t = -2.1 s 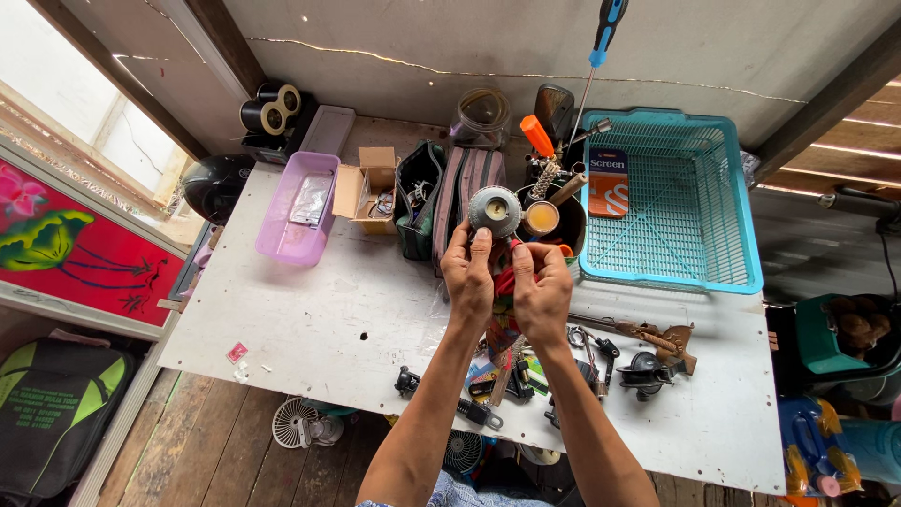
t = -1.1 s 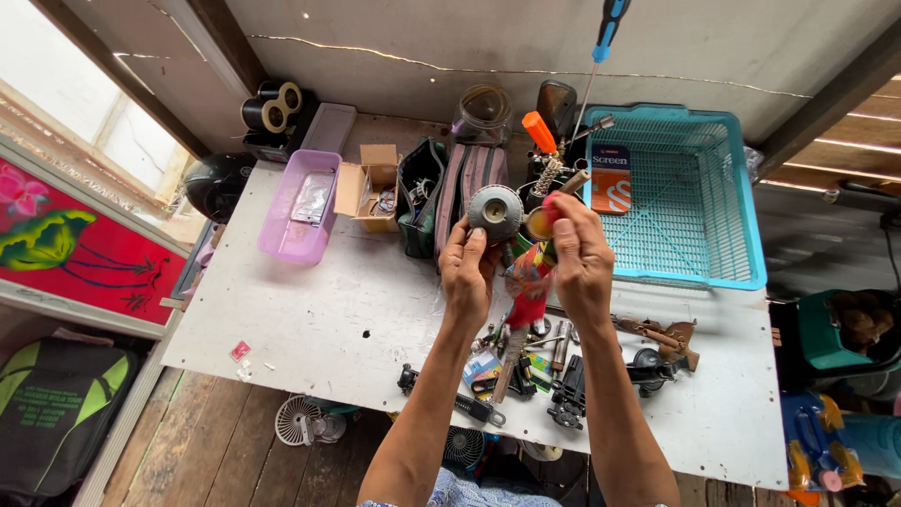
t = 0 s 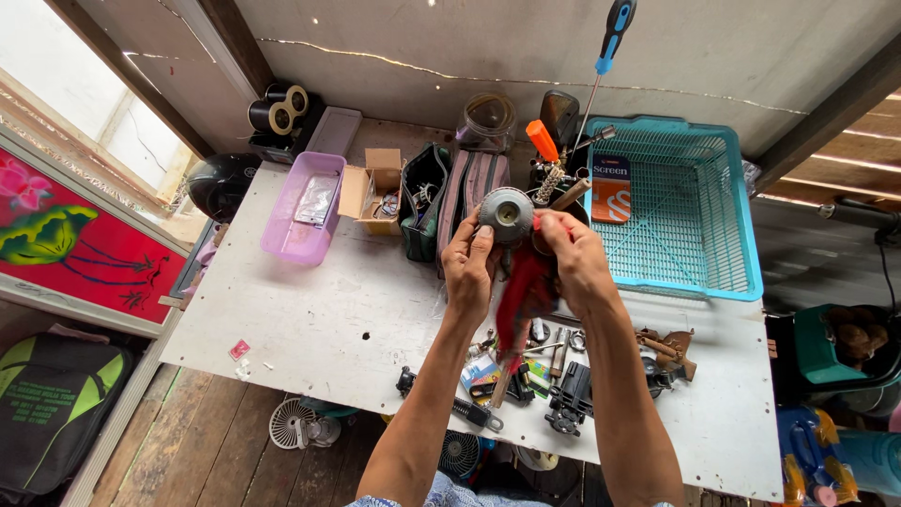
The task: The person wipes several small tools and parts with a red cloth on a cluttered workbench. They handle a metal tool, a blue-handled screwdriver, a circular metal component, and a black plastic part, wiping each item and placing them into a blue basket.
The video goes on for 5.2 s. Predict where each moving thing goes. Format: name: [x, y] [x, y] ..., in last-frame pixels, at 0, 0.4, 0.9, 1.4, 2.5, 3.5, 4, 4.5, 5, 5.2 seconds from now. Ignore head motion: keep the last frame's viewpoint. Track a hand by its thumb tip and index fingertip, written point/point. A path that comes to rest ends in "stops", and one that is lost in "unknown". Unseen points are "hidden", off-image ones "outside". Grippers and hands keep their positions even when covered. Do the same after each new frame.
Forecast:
grey metal gas regulator with gauge: [508, 215] [496, 210] [499, 210] [511, 241] [497, 226] [492, 218] [503, 236] [502, 234] [502, 228] [495, 222]
red patterned cloth: [527, 282] [525, 245] [523, 244] [531, 263] [518, 267] [501, 268] [514, 278] [523, 250] [516, 260] [511, 266]
left hand: [486, 228]/[492, 202] [477, 225]/[480, 200] [480, 224]/[490, 208] [525, 247]/[506, 225] [499, 227]/[492, 222] [474, 216]/[488, 213] [484, 225]/[496, 211] [498, 234]/[509, 224] [484, 221]/[505, 219] [476, 215]/[513, 209]
right hand: [547, 221]/[531, 221] [557, 226]/[559, 207] [525, 225]/[548, 192] [568, 202]/[541, 199] [540, 234]/[525, 250] [513, 250]/[511, 234] [528, 231]/[519, 221] [529, 228]/[526, 215] [534, 230]/[533, 225] [508, 251]/[512, 248]

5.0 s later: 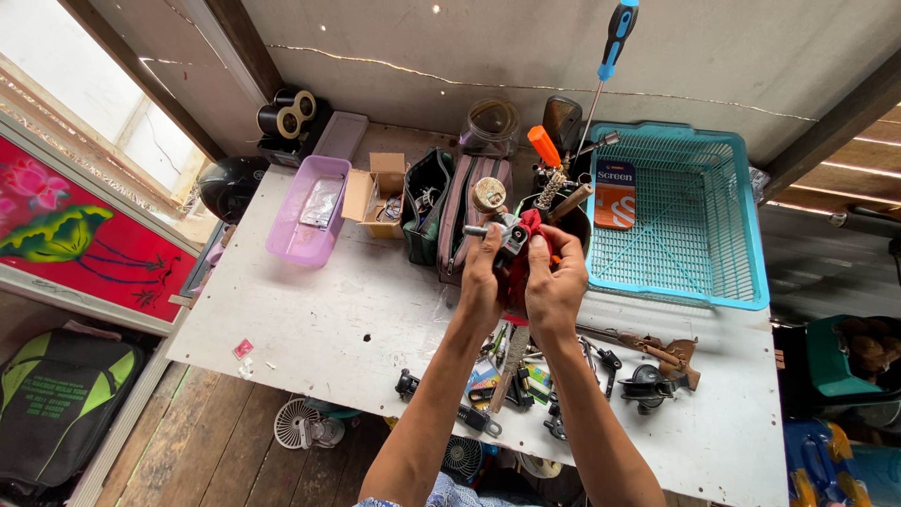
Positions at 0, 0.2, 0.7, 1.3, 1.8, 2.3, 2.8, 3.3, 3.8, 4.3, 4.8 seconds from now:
grey metal gas regulator with gauge: [507, 232] [500, 226] [506, 232] [511, 250] [505, 233] [498, 225] [499, 225] [492, 220] [503, 226] [510, 232] [527, 238]
red patterned cloth: [521, 265] [516, 271] [519, 279] [530, 294] [530, 260] [516, 277] [520, 235] [514, 252] [526, 234] [536, 230] [531, 286]
left hand: [489, 225]/[510, 223] [481, 219]/[519, 213] [495, 230]/[512, 209] [498, 238]/[511, 246] [484, 221]/[507, 208] [501, 236]/[506, 207] [504, 235]/[510, 217] [483, 225]/[497, 208] [467, 220]/[507, 208] [480, 222]/[519, 207] [516, 232]/[541, 223]
right hand: [539, 235]/[538, 229] [513, 255]/[516, 253] [530, 230]/[529, 215] [532, 241]/[524, 235] [519, 262]/[526, 247] [529, 254]/[528, 243] [518, 261]/[518, 245] [511, 259]/[511, 246] [527, 251]/[530, 235] [543, 237]/[540, 222] [556, 236]/[541, 227]

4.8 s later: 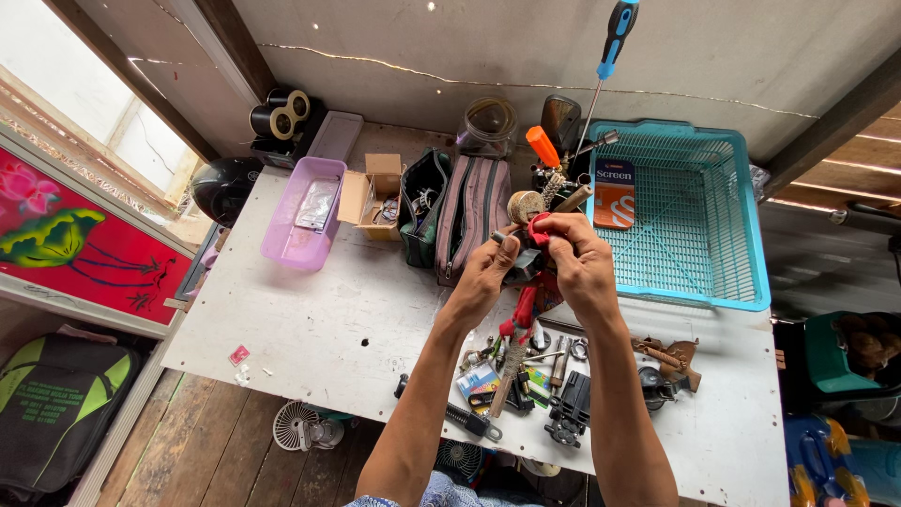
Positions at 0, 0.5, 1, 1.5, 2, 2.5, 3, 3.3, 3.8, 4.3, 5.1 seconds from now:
grey metal gas regulator with gauge: [522, 242] [541, 236] [596, 235] [628, 229] [623, 235] [624, 239] [630, 237] [614, 248] stops
red patterned cloth: [527, 293] [549, 275] [615, 285] [633, 280] [628, 284] [625, 290] [638, 282] [680, 266] [685, 345] [658, 436] [646, 399]
round black plastic part with lever: [655, 387] [655, 387] [655, 387] [655, 387] [655, 387] [655, 387] [655, 387] [655, 387] [655, 387] [663, 390] [652, 343]
left hand: [510, 239]/[535, 228] [564, 245]/[556, 215] [608, 254]/[612, 198] [650, 240]/[652, 193] [624, 234]/[635, 204] [628, 242]/[626, 211] [636, 238]/[642, 204] [688, 248]/[678, 247] [712, 322]/[708, 317] [673, 410]/[682, 363] [668, 361]/[665, 319]
right hand: [551, 243]/[536, 233] [577, 235]/[569, 221] [635, 235]/[631, 230] [665, 230]/[658, 226] [647, 234]/[648, 229] [636, 241]/[628, 235] [661, 233]/[659, 230] [694, 234]/[697, 234] [719, 319]/[716, 313] [695, 415]/[689, 409] [687, 357]/[685, 346]

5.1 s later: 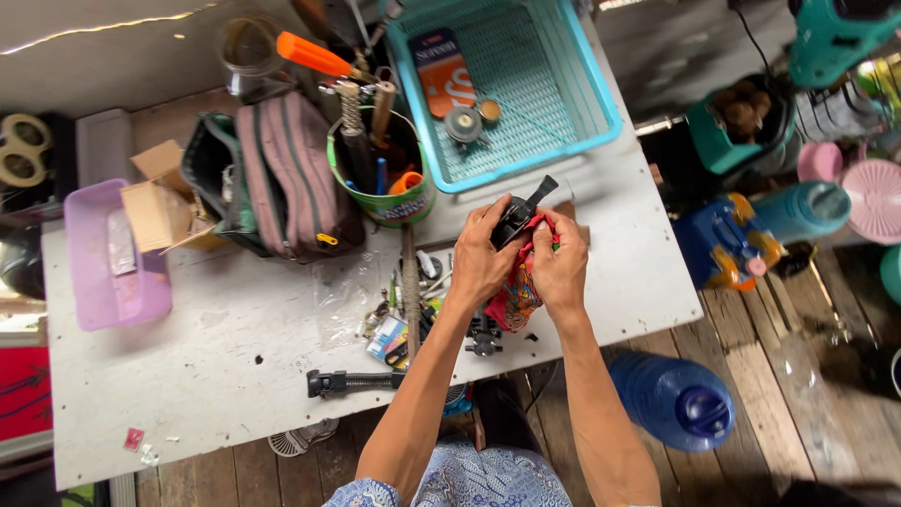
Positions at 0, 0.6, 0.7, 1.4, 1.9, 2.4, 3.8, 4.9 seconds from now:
red patterned cloth: [518, 284] [387, 207] [354, 205] [236, 260] [180, 289] [194, 262] [232, 218] [221, 208]
round black plastic part with lever: [515, 218] [384, 178] [361, 178] [271, 208] [228, 220] [234, 212] [263, 175] [248, 167]
left hand: [522, 237]/[505, 194] [365, 189]/[337, 157] [337, 193]/[311, 161] [219, 245]/[177, 206] [163, 266]/[118, 233] [170, 253]/[126, 223] [212, 196]/[179, 162] [198, 195]/[147, 158]
right hand: [540, 223]/[538, 211] [392, 155]/[406, 152] [355, 154]/[371, 149] [209, 215]/[206, 198] [162, 258]/[149, 231] [166, 220]/[162, 202] [211, 163]/[199, 145] [211, 170]/[204, 149]

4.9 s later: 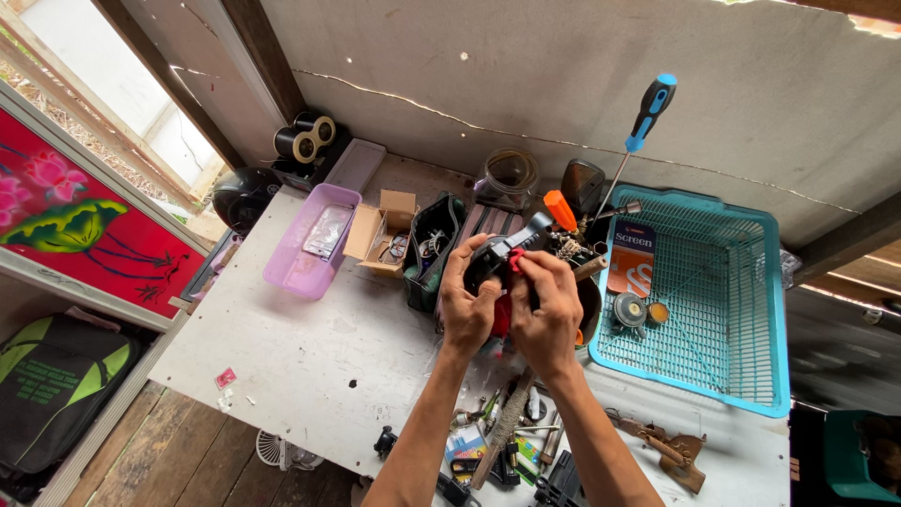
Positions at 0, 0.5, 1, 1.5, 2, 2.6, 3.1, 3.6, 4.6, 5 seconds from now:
red patterned cloth: [505, 299] [505, 306] [514, 301] [534, 296] [541, 295] [524, 281] [517, 315] [531, 243] [516, 286] [510, 293]
round black plastic part with lever: [493, 258] [494, 264] [499, 271] [513, 268] [526, 272] [502, 260] [501, 259] [484, 256] [505, 256] [492, 254]
left hand: [496, 280]/[484, 239] [496, 279]/[490, 249] [494, 287]/[495, 254] [516, 279]/[513, 246] [523, 292]/[519, 254] [514, 265]/[506, 244] [513, 266]/[507, 247] [493, 255]/[495, 245] [485, 240]/[511, 250] [487, 247]/[493, 241]
right hand: [520, 272]/[525, 257] [515, 272]/[516, 258] [548, 252]/[550, 244] [547, 233]/[554, 228] [561, 226]/[575, 226] [534, 244]/[544, 225] [537, 245]/[529, 217] [520, 263]/[517, 238] [530, 274]/[531, 248] [535, 278]/[517, 252]

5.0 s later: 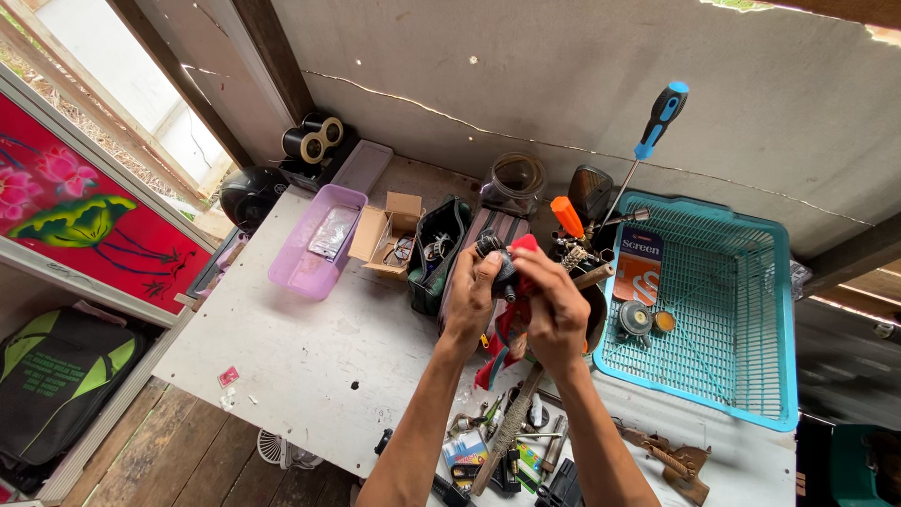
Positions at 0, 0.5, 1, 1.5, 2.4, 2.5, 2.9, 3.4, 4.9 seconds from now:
red patterned cloth: [514, 303] [514, 301] [513, 288] [518, 304] [535, 258] [532, 265] [530, 254] [528, 261] [512, 261]
left hand: [492, 255]/[498, 248] [494, 260]/[501, 242] [496, 265]/[503, 237] [524, 282]/[520, 242] [506, 263]/[506, 233] [494, 257]/[500, 232] [489, 259]/[490, 233] [490, 258]/[481, 242] [490, 259]/[490, 238]
right hand: [540, 287]/[522, 261] [528, 281]/[513, 271] [533, 280]/[517, 269] [537, 269]/[522, 253] [537, 279]/[545, 235] [534, 284]/[542, 241] [529, 286]/[529, 249] [519, 296]/[528, 262] [529, 296]/[524, 261]

